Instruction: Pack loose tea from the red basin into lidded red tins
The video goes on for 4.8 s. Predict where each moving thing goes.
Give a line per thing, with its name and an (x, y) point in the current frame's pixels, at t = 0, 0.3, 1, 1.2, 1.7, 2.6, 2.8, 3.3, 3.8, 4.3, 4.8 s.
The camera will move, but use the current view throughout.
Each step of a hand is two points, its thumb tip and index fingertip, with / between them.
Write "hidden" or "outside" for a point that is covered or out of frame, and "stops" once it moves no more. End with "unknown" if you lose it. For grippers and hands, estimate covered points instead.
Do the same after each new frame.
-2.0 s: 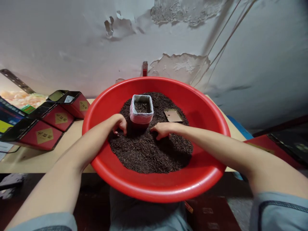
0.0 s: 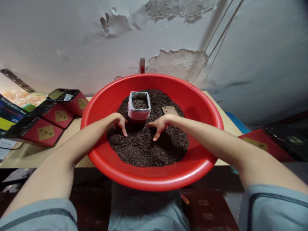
right hand: (154, 143)/(147, 127) (149, 144)/(145, 129) (144, 88)/(146, 89) (137, 82)/(137, 83) (139, 79)/(135, 83) (149, 130)/(150, 127) (155, 133)/(151, 128) (151, 106)/(147, 103) (153, 107)/(139, 108) (151, 104)/(138, 98) (146, 105)/(137, 103)

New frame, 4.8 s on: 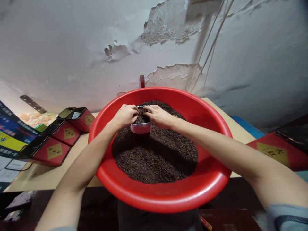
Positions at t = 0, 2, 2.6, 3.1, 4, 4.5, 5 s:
clear plastic liner bag: (141, 123) (141, 123) (141, 123) (141, 123) (141, 123) (141, 123) (144, 115)
left hand: (137, 115)/(140, 115) (129, 144)/(131, 139) (131, 108)/(133, 103) (134, 110)/(141, 107) unknown
right hand: (150, 117)/(141, 114) (159, 133)/(155, 131) (150, 108)/(146, 106) (144, 107)/(138, 107) (163, 128)/(158, 129) (154, 115)/(151, 114) (168, 111)/(165, 110)

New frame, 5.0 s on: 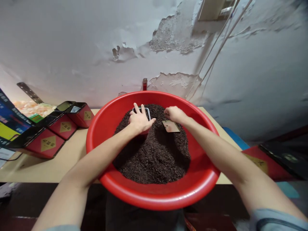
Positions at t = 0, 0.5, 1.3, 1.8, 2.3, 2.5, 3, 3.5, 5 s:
red tea tin: (143, 126) (144, 125) (135, 128) (135, 128) (135, 128) (135, 128) (132, 127) (140, 118) (132, 129)
clear plastic liner bag: (144, 117) (143, 123) (143, 114) (143, 115) (144, 111) (142, 114) (138, 112) (151, 106) (139, 119)
left hand: (154, 120)/(141, 106) (147, 116)/(141, 104) (127, 108)/(120, 91) (118, 109)/(116, 105) (143, 115)/(145, 115) (142, 115)/(144, 115) (139, 124)/(135, 107) (148, 123)/(134, 105) (133, 127)/(141, 111)
right hand: (167, 116)/(164, 115) (154, 113)/(150, 119) (159, 93)/(161, 91) (168, 101)/(169, 93) (134, 122)/(138, 110) (136, 117)/(138, 111) (139, 114)/(139, 112) (149, 101)/(149, 102) (149, 120)/(146, 124)

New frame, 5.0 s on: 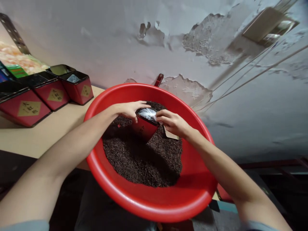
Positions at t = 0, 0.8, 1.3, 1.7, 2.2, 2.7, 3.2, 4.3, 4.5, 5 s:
red tea tin: (145, 126) (148, 129) (154, 127) (155, 127) (157, 124) (153, 124) (145, 125) hidden outside (283, 210)
clear plastic liner bag: (148, 115) (156, 118) (156, 119) (156, 118) (156, 117) hidden hidden hidden hidden hidden
black and gold tin lid: (171, 133) (171, 133) (171, 133) (168, 131) (163, 125) (156, 107) (145, 113) outside outside (260, 193)
left hand: (138, 122)/(151, 107) (153, 123)/(153, 124) (154, 122)/(151, 124) (153, 122)/(151, 124) (153, 121)/(152, 123) (147, 124)/(150, 120) (141, 104)/(140, 104) (285, 172)/(273, 132) outside (271, 200)/(249, 185)
right hand: (161, 120)/(155, 123) (170, 124)/(157, 127) (168, 132)/(166, 126) (166, 131)/(165, 126) (159, 130)/(164, 121) (155, 117)/(160, 101) (141, 123)/(145, 105) outside outside (250, 194)/(278, 188)

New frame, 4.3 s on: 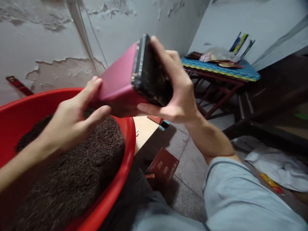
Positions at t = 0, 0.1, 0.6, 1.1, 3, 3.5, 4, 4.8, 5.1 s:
red tea tin: (126, 82) (160, 87) (155, 117) (154, 116) hidden hidden hidden hidden hidden
black and gold tin lid: (153, 72) (177, 86) (156, 113) (156, 110) hidden hidden hidden hidden hidden
red tea tin: hidden hidden hidden hidden hidden (2, 91) (36, 105) (59, 146) (56, 146)
clear plastic liner bag: hidden hidden hidden hidden hidden outside outside (30, 154) (28, 140)
left hand: (110, 112)/(102, 83) (160, 97)/(151, 80) (162, 110)/(155, 112) (155, 106)/(150, 98) unknown
right hand: (138, 108)/(147, 44) (164, 108)/(181, 63) (155, 117)/(159, 101) (149, 122)/(171, 111) unknown

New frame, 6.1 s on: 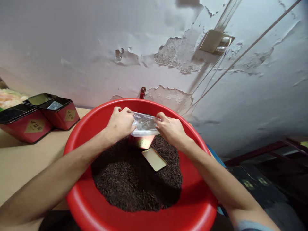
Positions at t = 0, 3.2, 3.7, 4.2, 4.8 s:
clear plastic liner bag: (144, 124) (140, 131) stops
handful of loose tea: hidden (133, 176) (133, 176) (129, 169) (143, 120)
right hand: (156, 126)/(154, 124) (135, 180)/(120, 177) (133, 178)/(123, 178) (133, 177)/(121, 168) (145, 131)/(135, 122)

